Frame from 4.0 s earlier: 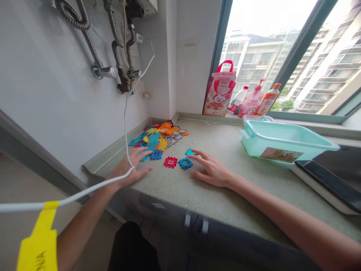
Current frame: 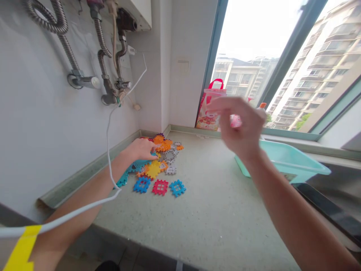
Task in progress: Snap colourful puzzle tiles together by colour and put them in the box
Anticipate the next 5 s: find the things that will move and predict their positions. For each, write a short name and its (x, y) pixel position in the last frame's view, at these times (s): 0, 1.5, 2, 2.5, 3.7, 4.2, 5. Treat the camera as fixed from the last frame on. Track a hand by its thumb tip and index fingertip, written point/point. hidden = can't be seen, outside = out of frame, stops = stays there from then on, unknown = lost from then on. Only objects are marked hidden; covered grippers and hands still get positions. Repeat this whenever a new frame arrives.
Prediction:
red square puzzle tile: (160, 187) (160, 187) (160, 187) (160, 187) (165, 194) (167, 191) (167, 191)
blue square puzzle tile: (177, 188) (177, 188) (177, 188) (177, 188) (172, 182) (166, 165) (166, 165)
grey window puzzle tile: hidden hidden hidden hidden (202, 185) (216, 196) (216, 196)
left hand: (156, 157)/(152, 153) (154, 147)/(157, 146) (155, 151)/(154, 148) (151, 150)/(156, 148) (170, 189)/(174, 183) (186, 145)/(182, 139) (201, 162)/(193, 152)
right hand: (210, 123)/(196, 120) (175, 161)/(172, 157) (165, 155)/(165, 153) (171, 160)/(165, 158) (199, 178)/(195, 172) (226, 177)/(218, 163) (231, 175)/(224, 162)

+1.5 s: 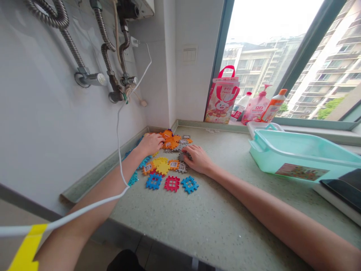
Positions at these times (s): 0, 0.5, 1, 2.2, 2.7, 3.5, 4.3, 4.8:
red square puzzle tile: (172, 184) (172, 184) (172, 184) (178, 191) (182, 190) (182, 190) (182, 190) hidden
blue square puzzle tile: (190, 184) (190, 184) (190, 184) (184, 178) (176, 161) (176, 161) (176, 161) hidden
grey window puzzle tile: hidden hidden hidden (220, 183) (237, 196) stops
left hand: (163, 143)/(165, 142) (164, 147)/(163, 144) (160, 146)/(165, 144) (182, 185)/(185, 179) (196, 140)/(191, 134) (213, 157)/(204, 147) (226, 164)/(223, 157) (210, 173)/(207, 170)
right hand: (185, 157)/(182, 153) (175, 151)/(174, 149) (181, 156)/(174, 153) (212, 175)/(207, 168) (242, 173)/(233, 158) (248, 171)/(239, 157) (242, 186)/(230, 170) (262, 186)/(255, 176)

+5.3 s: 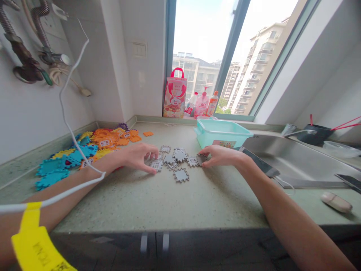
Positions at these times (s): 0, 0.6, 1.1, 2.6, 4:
left hand: (154, 173)/(154, 161) (154, 177)/(157, 164) (155, 169)/(156, 158) (155, 164)/(154, 157) (160, 156)/(159, 153)
right hand: (203, 165)/(197, 156) (199, 162)/(194, 153) (196, 167)/(189, 154) (192, 153)/(190, 145) (190, 158)/(187, 154)

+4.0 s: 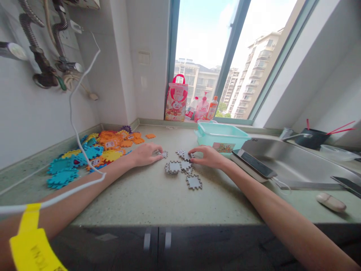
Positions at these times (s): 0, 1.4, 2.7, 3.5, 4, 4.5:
left hand: (163, 157)/(162, 154) (172, 177)/(177, 155) (171, 175)/(178, 154) (170, 172)/(176, 154) stops
right hand: (191, 159)/(188, 155) (189, 169)/(178, 159) (187, 155)/(185, 151) (176, 164)/(175, 159) (183, 155)/(180, 152) (186, 151)/(183, 146)

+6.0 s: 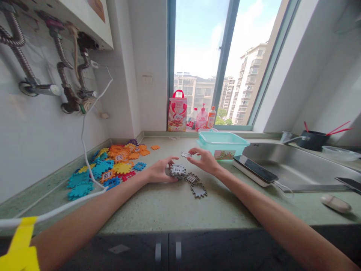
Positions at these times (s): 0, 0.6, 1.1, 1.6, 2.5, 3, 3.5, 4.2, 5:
stack of grey puzzle tiles: (178, 171) (176, 170) (173, 174) (173, 175) (169, 168) (174, 165) (175, 163) (222, 139) hidden
small stack of grey window tiles: hidden hidden hidden hidden (157, 173) (157, 173) (157, 173) (157, 173) (166, 169)
left hand: (176, 181)/(179, 161) (177, 180)/(179, 160) (172, 176)/(177, 159) (173, 177)/(179, 162) (157, 162)/(160, 159) (162, 158)/(166, 154) (163, 155)/(165, 153) (164, 158)/(163, 162) (170, 177)/(170, 169)
right hand: (187, 160)/(188, 156) (182, 171)/(180, 166) (187, 183)/(180, 167) (174, 192)/(173, 186) (168, 179)/(164, 169) (178, 172)/(167, 166) (175, 169)/(172, 166) (212, 134)/(211, 133) (195, 172)/(188, 167)

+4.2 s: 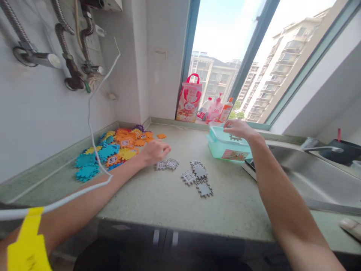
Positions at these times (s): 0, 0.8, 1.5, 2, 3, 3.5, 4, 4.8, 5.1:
small stack of grey window tiles: (161, 166) (171, 163) (161, 160) (162, 163) (166, 157) (174, 162) (186, 173) (177, 153) (223, 132)
small bunch of grey puzzle tiles: (198, 169) (198, 169) (197, 164) (197, 164) (199, 162) (198, 161) stops
left hand: (169, 150)/(168, 153) (173, 170)/(175, 162) (162, 164)/(160, 157) (160, 172)/(161, 158) (167, 164)/(168, 156) (175, 167)/(174, 161) (189, 184)/(187, 170) (181, 160)/(179, 151) (225, 139)/(215, 136)
right hand: (224, 130)/(223, 129) (201, 170)/(194, 163) (200, 169)/(195, 159) (199, 166)/(195, 160) (200, 167)/(196, 160) (199, 166)/(195, 159) (200, 166)/(198, 160) (193, 163)/(195, 157) (195, 163)/(196, 156)

